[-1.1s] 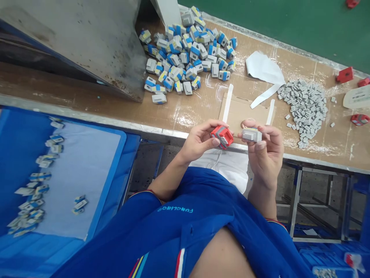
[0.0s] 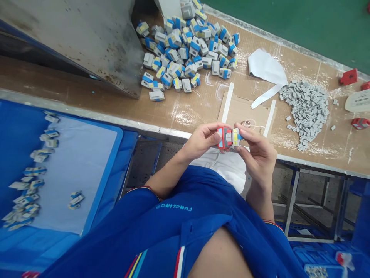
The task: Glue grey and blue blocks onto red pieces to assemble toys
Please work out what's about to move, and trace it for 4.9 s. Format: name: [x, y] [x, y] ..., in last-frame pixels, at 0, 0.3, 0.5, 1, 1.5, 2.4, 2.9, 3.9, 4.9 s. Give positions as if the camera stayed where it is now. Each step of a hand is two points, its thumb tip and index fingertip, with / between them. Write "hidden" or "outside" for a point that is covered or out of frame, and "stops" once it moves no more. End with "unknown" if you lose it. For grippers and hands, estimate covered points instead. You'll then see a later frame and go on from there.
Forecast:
red toy piece with blue windows: [225, 138] [224, 136] [224, 134] [225, 139] [230, 138] [229, 139] [231, 140] [230, 143] [249, 152]
grey, blue and yellow block: [235, 137] [233, 135] [231, 131] [227, 126] [234, 127] [235, 128] [237, 130] [237, 132] [259, 137]
left hand: [222, 136]/[233, 134] [224, 134]/[233, 132] [224, 130]/[231, 127] [225, 133]/[234, 140] [229, 156]/[235, 121] [232, 155]/[237, 126] [236, 156]/[241, 127] [229, 160]/[236, 126] [263, 176]/[261, 137]
right hand: [232, 149]/[238, 133] [232, 146]/[235, 130] [229, 145]/[233, 124] [224, 142]/[231, 119] [226, 140]/[238, 114] [227, 141]/[238, 116] [228, 141]/[237, 120] [224, 146]/[240, 127] [240, 161]/[265, 136]

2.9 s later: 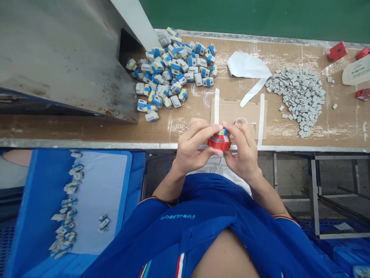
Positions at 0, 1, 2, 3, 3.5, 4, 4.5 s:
red toy piece with blue windows: [219, 142] [218, 146] [234, 151] [232, 146] [225, 156] stops
grey, blue and yellow block: [223, 132] [223, 134] [240, 135] [236, 131] [228, 142] [227, 144] [230, 144]
left hand: [226, 156]/[225, 128] [219, 162]/[219, 128] [248, 172]/[240, 134] [242, 168]/[239, 130] [226, 177]/[225, 138] [226, 181]/[226, 142] [232, 179]/[231, 141]
right hand: [220, 143]/[220, 122] [215, 149]/[224, 128] [230, 161]/[245, 132] [229, 156]/[240, 130] [220, 160]/[232, 137] [220, 165]/[230, 141] [223, 162]/[230, 142]

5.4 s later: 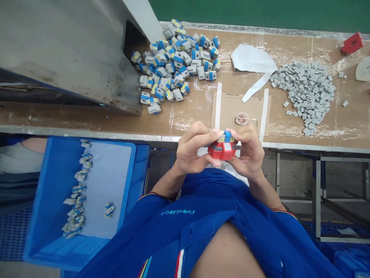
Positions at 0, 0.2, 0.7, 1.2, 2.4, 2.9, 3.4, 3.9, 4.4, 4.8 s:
red toy piece with blue windows: [222, 151] [221, 151] [219, 149] [219, 148] [217, 139] [199, 137] [208, 139] [211, 141] [212, 143] [218, 139]
grey, blue and yellow block: [225, 137] [224, 138] [222, 136] [222, 135] [218, 128] [202, 125] [210, 126] [212, 128] [213, 130] [218, 128]
left hand: [223, 171]/[224, 134] [222, 171]/[223, 135] [217, 169]/[217, 134] [217, 167]/[218, 132] [216, 153]/[218, 122] unknown
right hand: [216, 157]/[227, 136] [217, 156]/[226, 137] [214, 155]/[225, 135] [214, 153]/[223, 136] [215, 142]/[220, 124] [200, 141]/[204, 113] [209, 136]/[202, 117] [200, 142]/[204, 122] [203, 145]/[205, 122] [211, 138]/[211, 121]

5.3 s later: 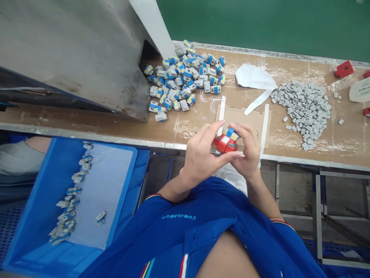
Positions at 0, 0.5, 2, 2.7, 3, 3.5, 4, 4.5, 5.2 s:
red toy piece with blue windows: [225, 144] [225, 144] [217, 142] hidden hidden hidden hidden hidden outside
grey, blue and yellow block: [230, 134] [227, 134] [220, 129] hidden hidden hidden hidden hidden hidden
left hand: [244, 159]/[227, 123] [243, 157]/[226, 127] [211, 153]/[212, 122] unknown
right hand: [226, 150]/[227, 126] [225, 146]/[224, 126] [212, 149]/[222, 122] unknown

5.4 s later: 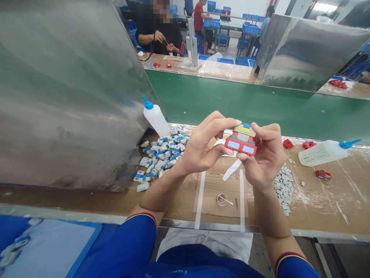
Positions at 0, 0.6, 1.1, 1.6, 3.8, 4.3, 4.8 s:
red toy piece with blue windows: [241, 144] [241, 146] [235, 136] [227, 127] [238, 117] stops
grey, blue and yellow block: [245, 130] [245, 132] [236, 125] [230, 117] hidden hidden hidden
left hand: [236, 155]/[245, 127] [237, 156]/[246, 128] [241, 148]/[237, 124] [219, 115]/[235, 116] unknown
right hand: [237, 152]/[247, 127] [235, 154]/[248, 128] [231, 137]/[234, 122] [255, 140]/[264, 124] [255, 203]/[261, 201] [254, 204]/[256, 202] [256, 207]/[256, 204]

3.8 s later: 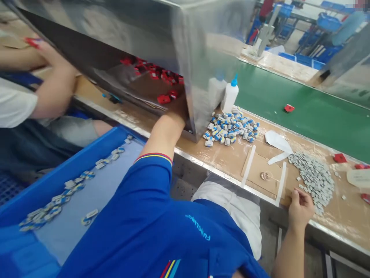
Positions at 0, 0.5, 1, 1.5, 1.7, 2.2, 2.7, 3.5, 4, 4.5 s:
red toy piece with blue windows: hidden hidden hidden hidden [191, 147] [259, 169] [254, 168] [256, 170] stops
thin glue applicator stick: [269, 178] [269, 178] [269, 178] [269, 178] [269, 178] [269, 178] [269, 178] [274, 178] [276, 173] [276, 171]
right hand: [293, 188]/[294, 192] [290, 189]/[288, 191] [292, 191]/[289, 192] [294, 192]/[290, 192] [293, 191]/[291, 192] [291, 191]/[288, 192] [291, 190]/[288, 191] [276, 184]/[276, 179] [278, 175]/[275, 173] [278, 172]/[275, 174]

